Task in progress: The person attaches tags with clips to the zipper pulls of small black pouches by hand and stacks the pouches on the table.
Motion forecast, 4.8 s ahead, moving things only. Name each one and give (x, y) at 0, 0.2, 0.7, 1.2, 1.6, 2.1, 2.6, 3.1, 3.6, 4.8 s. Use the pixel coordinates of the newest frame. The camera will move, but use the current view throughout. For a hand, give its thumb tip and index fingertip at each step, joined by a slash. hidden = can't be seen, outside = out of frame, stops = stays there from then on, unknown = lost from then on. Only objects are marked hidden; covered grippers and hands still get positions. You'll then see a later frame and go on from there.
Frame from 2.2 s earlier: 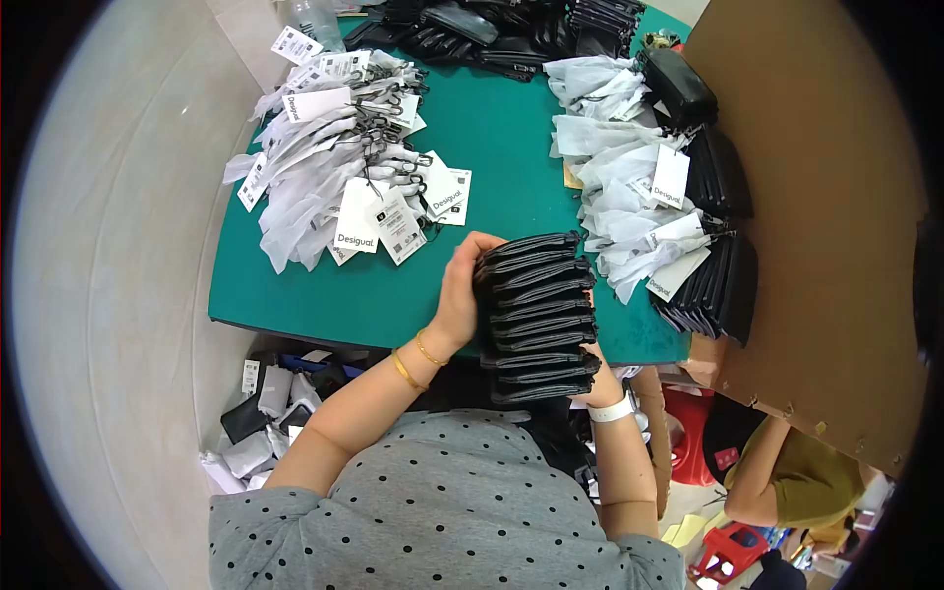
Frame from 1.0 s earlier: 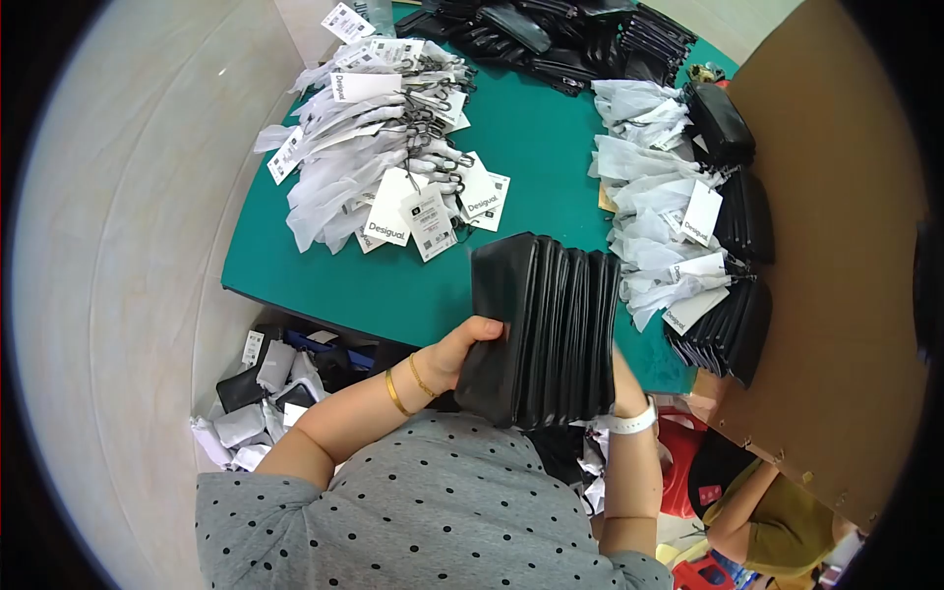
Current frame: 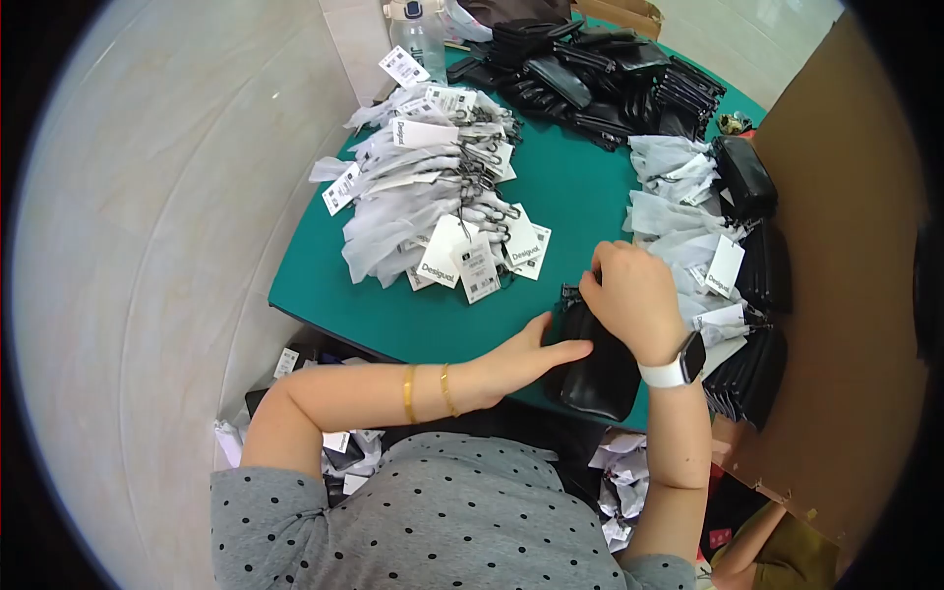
stack of black pouches: (597, 361) (587, 357) (600, 340) stops
black zipper pouch: hidden hidden (596, 345) (636, 359) (629, 369) (533, 326) (555, 318) (635, 212) (614, 215) (614, 215)
wrapped clip strap with tag: hidden hidden hidden (432, 95) (362, 88) (451, 220) (523, 187) (562, 221) (565, 184) (565, 184)
left hand: (582, 344)/(560, 316) (517, 326)/(536, 282) (428, 86)/(430, 89) (442, 108)/(442, 110) (334, 42)/(362, 38) (476, 181)/(496, 165) (524, 206)/(548, 190) (581, 199)/(577, 166) (465, 61)/(467, 56) (469, 105)/(466, 94)
right hand: (592, 280)/(605, 272) (595, 280)/(604, 274) (603, 267)/(612, 259) (666, 284)/(673, 283) (669, 286)/(676, 288) (521, 229)/(540, 215) (554, 214)/(568, 209) (604, 148)/(611, 144) (595, 167)/(602, 155) (620, 309)/(627, 286)

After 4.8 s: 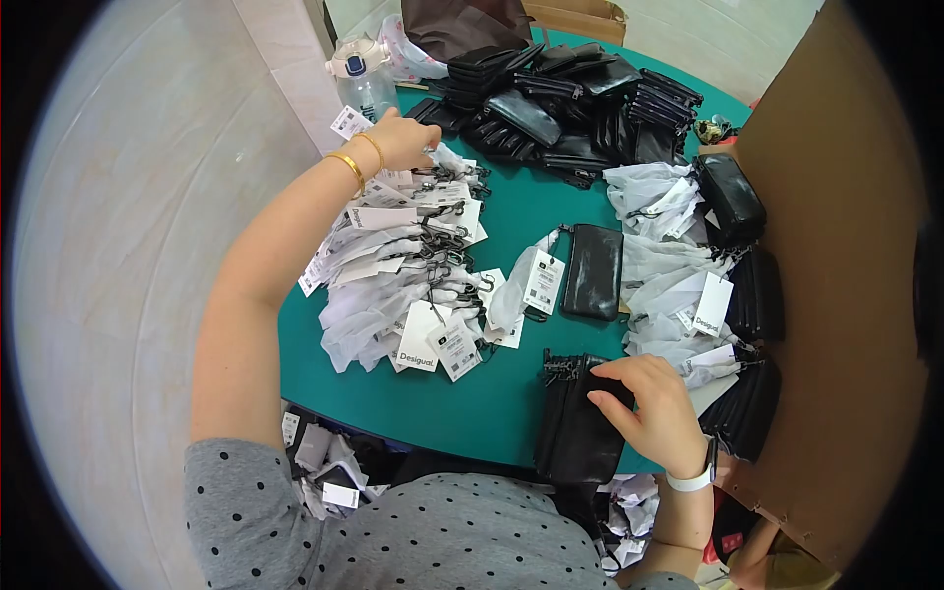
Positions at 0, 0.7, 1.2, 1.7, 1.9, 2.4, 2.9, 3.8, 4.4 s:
black zipper pouch: hidden hidden hidden hidden hidden (585, 426) (579, 426) (563, 455) (564, 457)
wrapped clip strap with tag: (434, 152) (372, 138) (505, 365) (477, 385) (472, 404) (475, 421) (498, 424) (509, 415) (516, 412)
left hand: (428, 168)/(424, 154) (397, 117)/(393, 113) (453, 354)/(494, 334) (484, 418)/(495, 375) (465, 414)/(480, 382) (504, 391)/(502, 399) (510, 389)/(543, 390) (527, 393)/(520, 384) (532, 392)/(525, 384)
right hand: (598, 400)/(604, 376) (607, 396)/(613, 376) (497, 379)/(483, 325) (475, 435)/(481, 421) (572, 375)/(583, 340) (568, 369)/(579, 354) (575, 373)/(580, 364) (543, 397)/(557, 398) (548, 404)/(560, 405)

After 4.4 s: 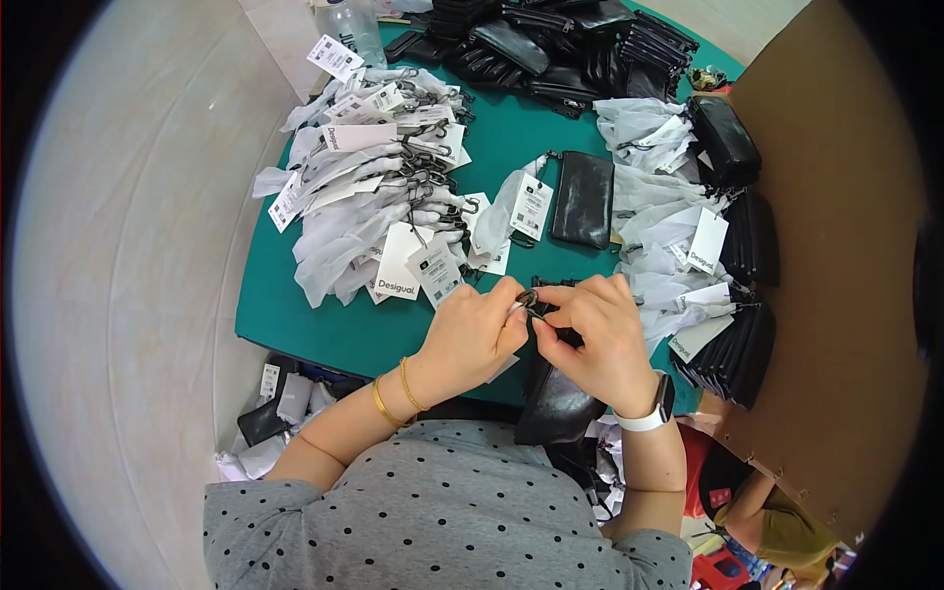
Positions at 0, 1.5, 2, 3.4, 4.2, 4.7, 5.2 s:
black zipper pouch: (561, 389) (611, 179) stops
black zipper pouch: hidden (574, 361) (594, 371) (604, 424) (597, 335) (617, 267) (644, 189)
wrapped clip strap with tag: (506, 339) (535, 200) (535, 200) (535, 200) hidden hidden hidden
wrapped clip strap with tag: hidden (321, 57) (328, 50) (475, 229) (555, 267) (564, 217) (571, 167)
left hand: (523, 316)/(515, 306) (467, 193)/(470, 166) (377, 64)/(382, 61) (464, 159)/(504, 198) (545, 214)/(562, 188) (564, 155)/(570, 138) (576, 109)/(565, 116)
right hand: (542, 328)/(557, 327) (551, 300)/(559, 288) (610, 302)/(614, 300) (588, 310)/(605, 307) (594, 239)/(620, 244) (617, 155)/(632, 153) (609, 107)/(612, 111)

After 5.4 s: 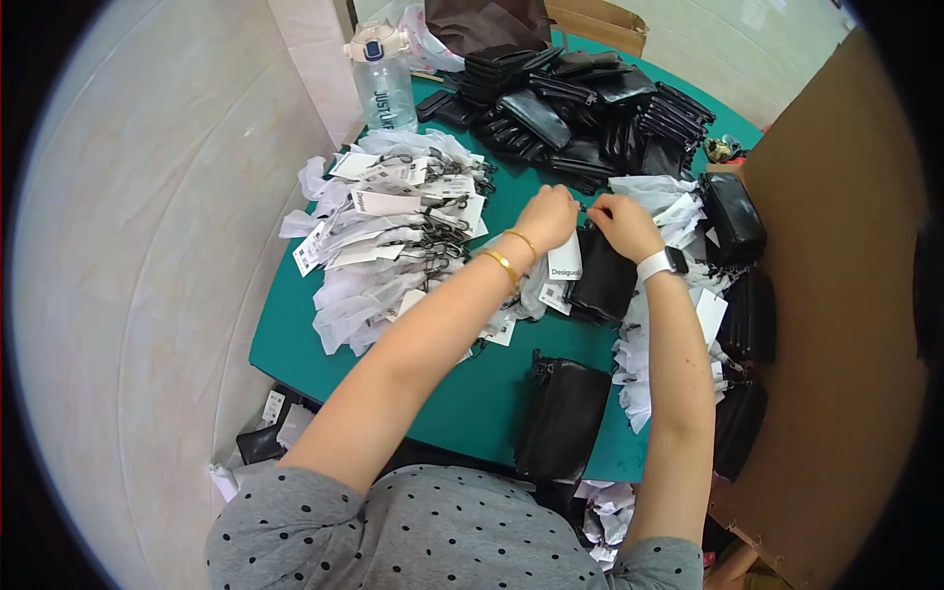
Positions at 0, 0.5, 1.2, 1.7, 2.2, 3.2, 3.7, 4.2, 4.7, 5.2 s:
black zipper pouch: hidden hidden hidden hidden hidden hidden hidden (562, 425) (553, 433) (616, 397)
wrapped clip strap with tag: (562, 257) (549, 242) stops
wrapped clip strap with tag: hidden hidden (341, 131) (468, 351) (515, 343) (478, 367) (482, 364) (494, 361) (515, 374) (532, 378)
left hand: (574, 204)/(565, 200) (428, 124)/(428, 120) (340, 95)/(352, 95) (458, 309)/(477, 289) (459, 349)/(476, 328) (488, 371)/(494, 379) (486, 369)/(507, 371) (499, 363)/(501, 365) (524, 370)/(525, 359) (584, 329)/(569, 339)
right hand: (591, 214)/(598, 214) (596, 293)/(595, 272) (555, 365)/(556, 346) (468, 334)/(468, 289) (539, 372)/(546, 354) (508, 372)/(497, 353) (531, 349)/(526, 331) (549, 370)/(552, 363) (549, 375)/(561, 373) (609, 311)/(622, 310)

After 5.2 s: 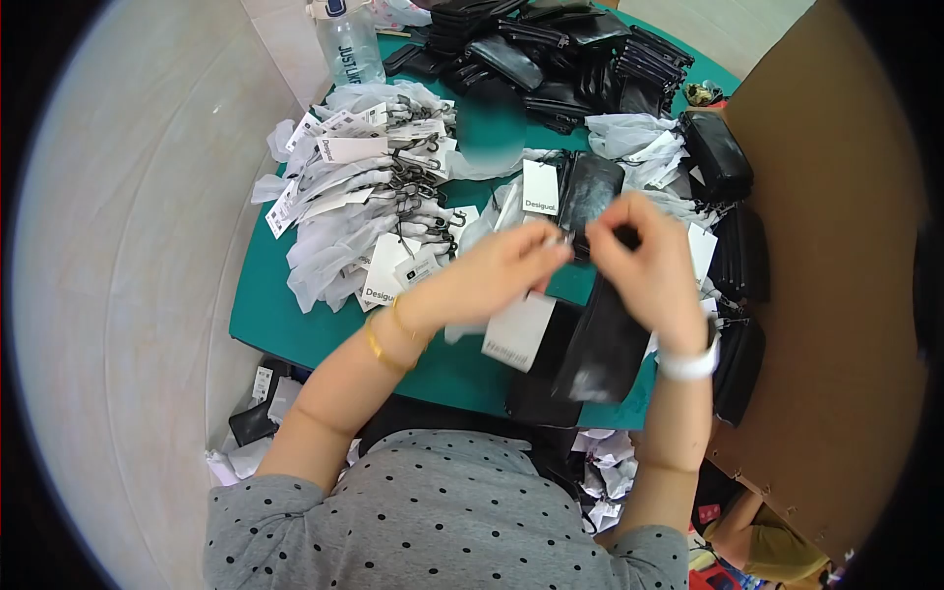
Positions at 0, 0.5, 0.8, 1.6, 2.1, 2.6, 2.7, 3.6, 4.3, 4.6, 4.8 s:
black zipper pouch: (608, 332) (588, 215) (596, 200) stops
black zipper pouch: hidden hidden (546, 364) (593, 384) (634, 408) (638, 414) (624, 417) (655, 459) (535, 395) (524, 370) (538, 346)
wrapped clip strap with tag: (516, 317) (542, 210) (533, 203) stops
wrapped clip strap with tag: hidden hidden hidden (396, 106) (378, 100) (315, 73) (348, 130) (506, 257) (516, 296) (517, 289) (520, 280)
left hand: (566, 252)/(552, 267) (567, 159)/(560, 137) (431, 241)/(447, 222) (391, 97)/(396, 97) (399, 70)/(400, 73) outside (421, 27)/(440, 19) (492, 247)/(509, 220) (520, 292)/(541, 271) (528, 290)/(542, 265) (531, 279)/(542, 259)
right hand: (591, 231)/(606, 231) (581, 148)/(584, 140) (534, 321)/(534, 302) (630, 306)/(617, 312) (681, 317)/(668, 328) (680, 311)/(648, 318) (634, 285)/(607, 284) (660, 329)/(626, 331) (572, 323)/(578, 319) (550, 306)/(564, 310) (563, 283)/(573, 288)

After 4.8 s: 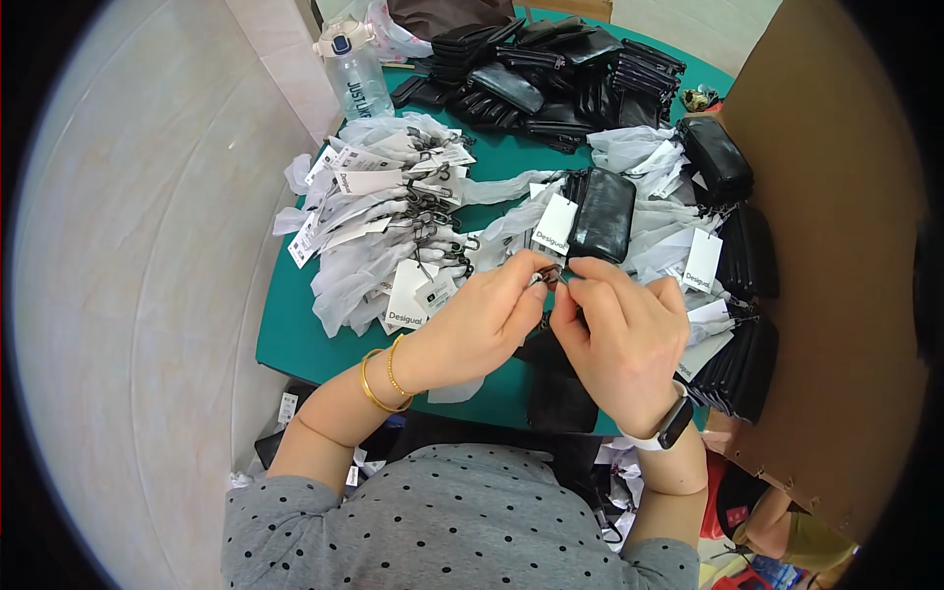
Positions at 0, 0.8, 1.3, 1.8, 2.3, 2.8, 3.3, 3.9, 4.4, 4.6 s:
black zipper pouch: (549, 351) (609, 213) (609, 213) (609, 213) (609, 213) (609, 213) (609, 213) hidden hidden hidden
black zipper pouch: hidden hidden (564, 377) (575, 378) (567, 388) (563, 358) (596, 276) (612, 207) stops
wrapped clip strap with tag: (531, 295) (549, 225) (550, 209) (550, 209) (550, 209) (550, 209) hidden hidden hidden hidden
wrapped clip strap with tag: hidden hidden hidden (425, 164) (436, 233) (541, 279) (560, 226) (545, 207) stops
left hand: (540, 292)/(549, 273) (575, 147)/(570, 133) (445, 169)/(441, 166) (427, 164)/(422, 160) (438, 211)/(464, 190) (543, 278)/(552, 260) (570, 193)/(554, 204) (555, 157)/(552, 142) (431, 174)/(425, 171) (438, 181)/(430, 175)
right hand: (568, 293)/(577, 296) (577, 191)/(581, 184) (546, 321)/(550, 316) (576, 314)/(584, 313) (570, 315)/(591, 317) (562, 293)/(584, 298) (600, 189)/(616, 188) (557, 248)/(561, 243) (543, 327)/(546, 322) (557, 320)/(566, 315)

